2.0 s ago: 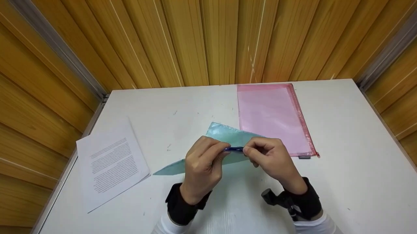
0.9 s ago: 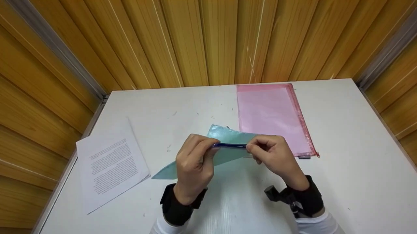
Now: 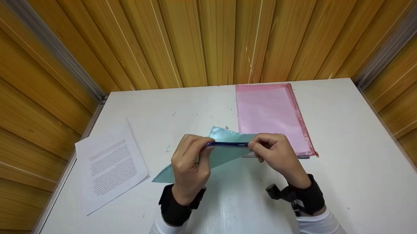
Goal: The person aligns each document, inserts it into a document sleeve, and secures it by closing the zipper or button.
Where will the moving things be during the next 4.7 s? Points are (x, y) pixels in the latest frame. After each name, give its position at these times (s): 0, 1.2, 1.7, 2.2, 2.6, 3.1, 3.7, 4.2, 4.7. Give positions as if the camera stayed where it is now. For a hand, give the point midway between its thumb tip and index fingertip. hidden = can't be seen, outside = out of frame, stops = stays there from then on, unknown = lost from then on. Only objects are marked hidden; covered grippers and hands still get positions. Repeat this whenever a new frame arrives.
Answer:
left hand: (217, 144) (210, 143) (210, 142) (207, 142) (205, 141) (202, 141) (199, 140) (198, 140) (195, 140)
right hand: (253, 150) (255, 148) (256, 146) (258, 145) (260, 145) (261, 144) (264, 143) (266, 141) (267, 141)

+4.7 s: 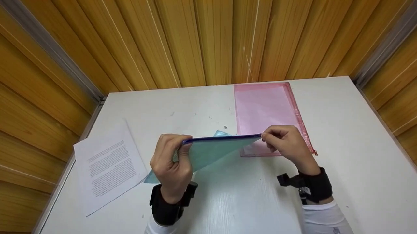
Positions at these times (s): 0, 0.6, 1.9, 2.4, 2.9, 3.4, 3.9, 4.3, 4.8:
left hand: (192, 141) (190, 140) (185, 138) (185, 139) (184, 138) (183, 138) (182, 138) (183, 138) (186, 138)
right hand: (265, 140) (269, 139) (276, 136) (277, 136) (280, 135) stops

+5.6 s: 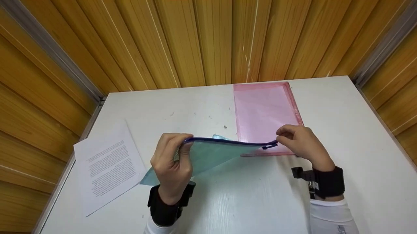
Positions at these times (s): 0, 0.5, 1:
green zippered document sleeve: hidden (212, 158) (209, 136)

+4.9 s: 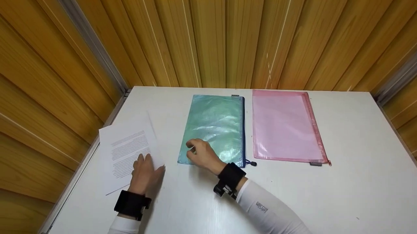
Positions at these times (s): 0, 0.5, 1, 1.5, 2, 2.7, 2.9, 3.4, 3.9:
stack of printed white papers: (129, 152) (129, 156) (136, 161) (137, 160) (140, 161) (142, 161) (152, 161) (169, 156) (193, 135)
left hand: (159, 164) (162, 172) (169, 179) (172, 181) (169, 180) (165, 175) (172, 173) (192, 168) (210, 166)
right hand: (191, 152) (180, 164) (175, 168) (169, 173) (175, 173) (174, 168) (172, 163) (188, 158) (214, 146)

